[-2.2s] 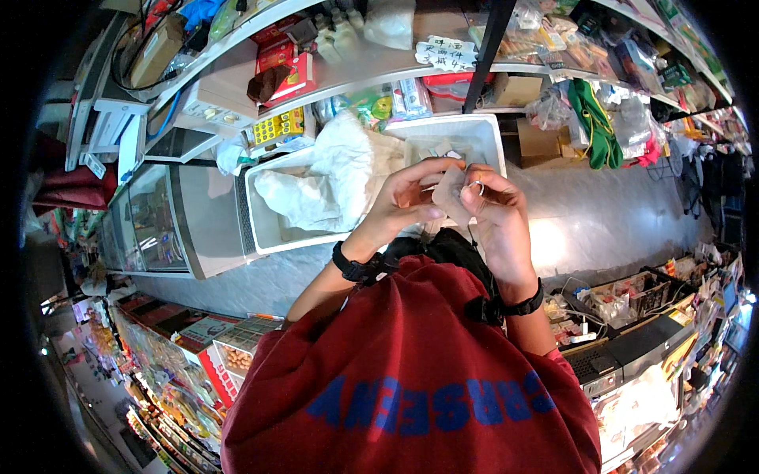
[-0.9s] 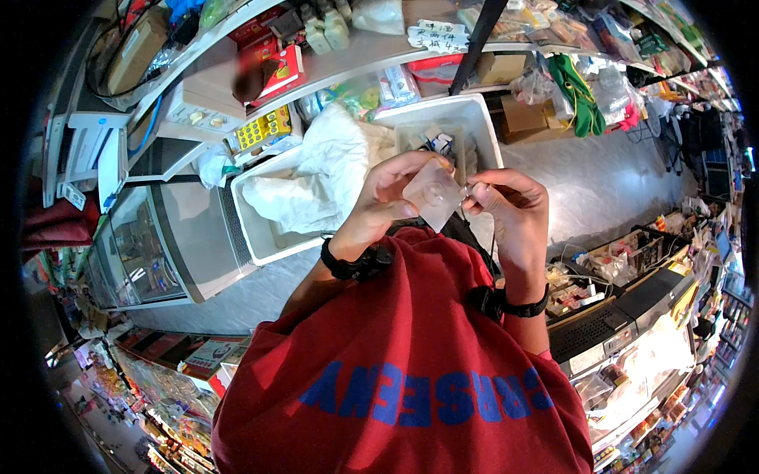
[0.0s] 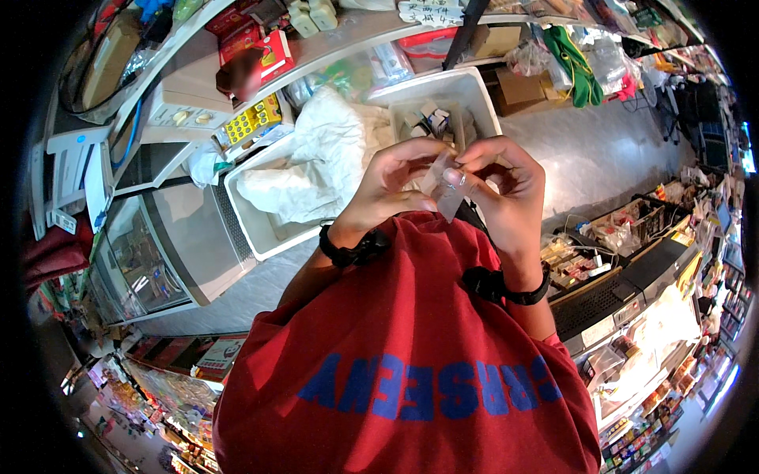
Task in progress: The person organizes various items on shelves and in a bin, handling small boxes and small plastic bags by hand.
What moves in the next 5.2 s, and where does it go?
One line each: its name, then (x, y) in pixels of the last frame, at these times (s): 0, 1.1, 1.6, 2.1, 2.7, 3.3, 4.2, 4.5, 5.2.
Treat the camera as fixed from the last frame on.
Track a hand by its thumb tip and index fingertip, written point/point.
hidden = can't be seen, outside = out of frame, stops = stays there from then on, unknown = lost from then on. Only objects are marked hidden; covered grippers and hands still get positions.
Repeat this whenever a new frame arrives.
translucent square adhesive pad: (444, 184) (446, 177) (451, 192) (454, 195) (459, 194) (441, 204) (431, 221) stops
small metal hook: (459, 179) (452, 169) (456, 184) (468, 172) (496, 176) (462, 203) (439, 218) stops
left hand: (433, 213)/(447, 148) (430, 167)/(451, 148) (437, 167)/(455, 175) (429, 168)/(469, 175) (436, 172)/(474, 178) (425, 220)/(450, 168) (408, 231)/(441, 183) (406, 230)/(445, 188) (411, 221)/(445, 184)
right hand: (450, 173)/(462, 161) (451, 163)/(455, 160) (450, 178)/(459, 177) (456, 173)/(471, 165) (478, 172)/(498, 166) (469, 208)/(479, 199) (460, 220)/(458, 224) (459, 221)/(458, 226) (464, 223)/(460, 226)

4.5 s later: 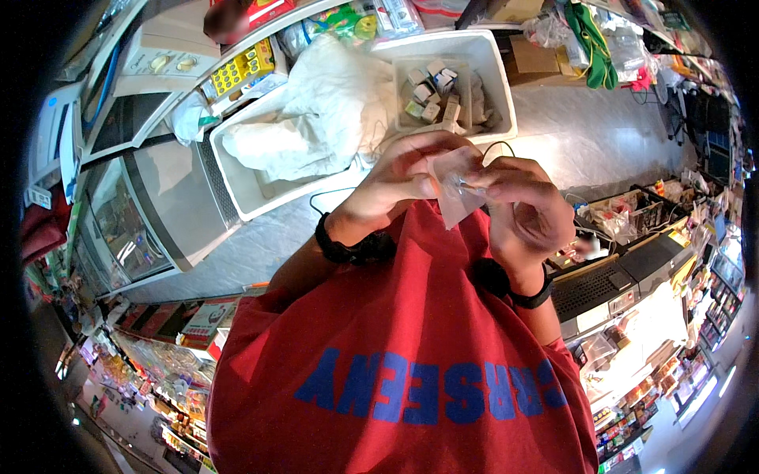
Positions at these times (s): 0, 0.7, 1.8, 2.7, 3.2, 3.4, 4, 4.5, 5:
translucent square adhesive pad: (458, 185) (461, 180) (470, 176) (479, 157) (479, 155) (481, 156) (496, 152) (501, 164) (507, 161)
small metal hook: (466, 185) (471, 184) (482, 178) (497, 162) (502, 165) (503, 166) (516, 170) (515, 173) (524, 169)
left hand: (432, 189)/(471, 144) (437, 178)/(471, 140) (454, 165)/(481, 144) (475, 173)/(483, 121) (482, 186)/(479, 116) (481, 191)/(481, 118) (486, 166)/(481, 99) (487, 168)/(490, 121) (491, 164)/(499, 126)
right hand: (489, 186)/(492, 190) (496, 189)/(497, 191) (500, 170)/(506, 170) (501, 162)/(506, 142) (504, 168)/(522, 152) (506, 166)/(524, 154) (523, 166)/(538, 148) (525, 176)/(531, 154) (532, 171)/(548, 151)

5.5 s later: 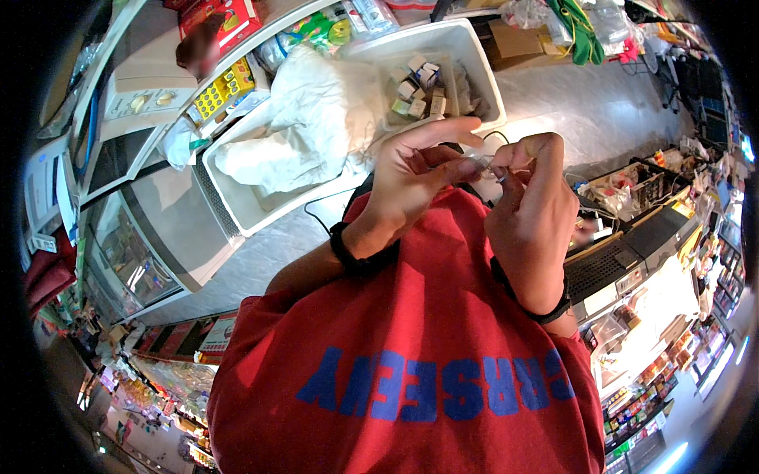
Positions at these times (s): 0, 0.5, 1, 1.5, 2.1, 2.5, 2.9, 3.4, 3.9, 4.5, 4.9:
translucent square adhesive pad: (482, 169) (476, 167) (477, 154) (475, 170) (429, 122) (416, 101) hidden hidden hidden hidden hidden
small metal hook: (499, 175) (491, 170) (483, 166) (512, 155) hidden hidden hidden hidden hidden hidden hidden
left hand: (471, 169)/(473, 122) (461, 158)/(461, 104) (462, 153)/(476, 131) (460, 157)/(474, 143) (418, 116)/(424, 107) (408, 94)/(409, 92) (398, 108)/(399, 105) (387, 111)/(381, 111) (356, 129)/(364, 127) (360, 123)/(358, 130) (325, 123)/(318, 100)
right hand: (518, 173)/(521, 157) (507, 169)/(492, 151) (504, 166)/(494, 142) (520, 161)/(525, 143) (471, 139)/(464, 133) (447, 95)/(439, 90) (419, 112)/(420, 113) (422, 117)/(419, 115) (503, 134)/(494, 121) (445, 145)/(445, 136) (453, 152)/(444, 147)

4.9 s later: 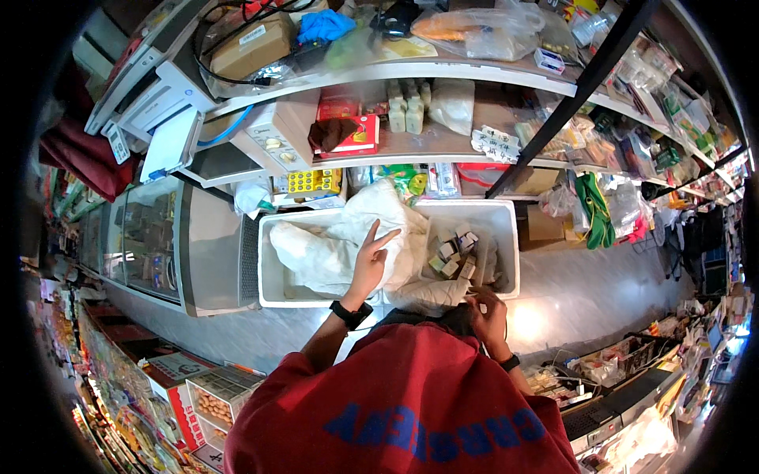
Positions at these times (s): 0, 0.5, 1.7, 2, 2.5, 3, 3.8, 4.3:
dark brown cloth: (332, 133) (332, 133) (332, 133) (333, 133) (334, 133) (358, 127) (489, 134) hidden
left hand: (396, 252)/(398, 233) (428, 292)/(424, 278) (446, 54)/(457, 41) (414, 60)/(426, 46) (339, 149)/(330, 134) (354, 135)/(352, 125) (370, 117)/(353, 105) (371, 124)/(355, 109)
right hand: (475, 304)/(469, 299) (474, 273)/(467, 262) (460, 108)/(479, 102) (454, 126)/(462, 115) (467, 279)/(464, 273) (482, 266)/(483, 258) (495, 122)/(507, 118) (462, 102)/(467, 96)

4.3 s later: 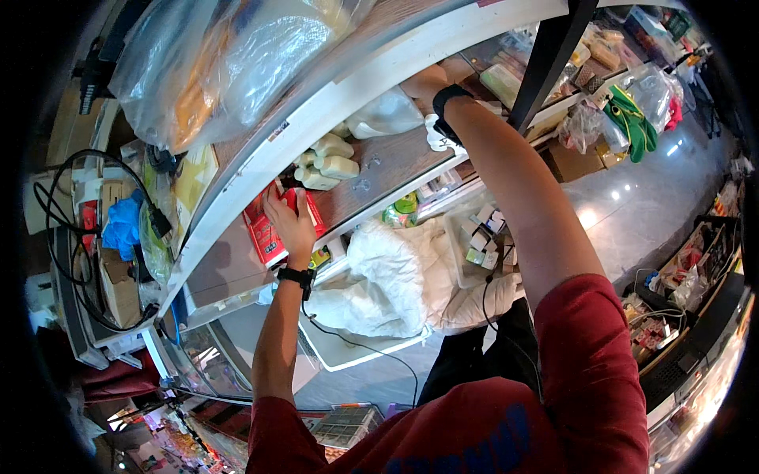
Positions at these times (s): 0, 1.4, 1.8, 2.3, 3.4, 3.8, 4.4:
dark brown cloth: hidden (432, 83) (427, 82) (430, 80) (458, 83) (463, 95) (470, 114)
white starburst sign with handwriting: (439, 133) (439, 133) (439, 133) (439, 133) (474, 122) (427, 95) (462, 269)
right hand: (402, 76)/(406, 61) (434, 103)/(415, 91) (440, 96)/(415, 83) (428, 98)/(420, 88) (487, 164)/(485, 130) (454, 143)/(443, 108) (471, 110)/(477, 88)

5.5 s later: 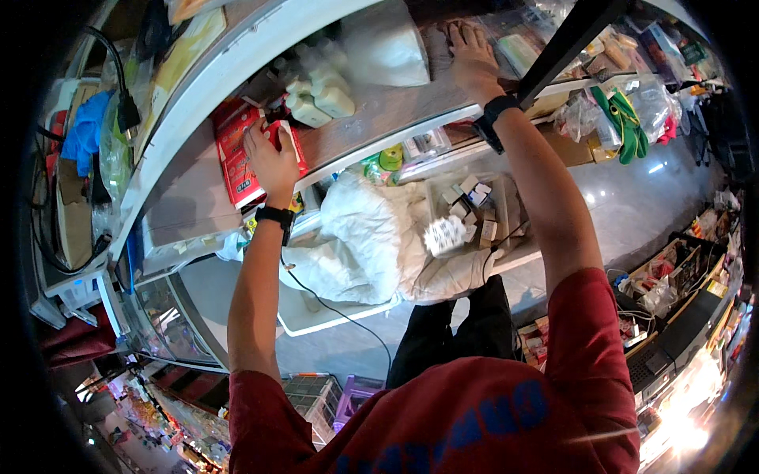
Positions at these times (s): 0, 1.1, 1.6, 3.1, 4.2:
dark brown cloth: (463, 36) (480, 60) (479, 69) (448, 99) (423, 145)
left hand: (281, 129)/(264, 119) (283, 130)/(267, 119) (282, 130)/(266, 120) (281, 132)/(265, 120) (319, 169)/(294, 153)
right hand: (456, 58)/(455, 26) (476, 84)/(482, 52) (477, 95)/(484, 62) (472, 128)/(454, 92) (445, 180)/(428, 141)

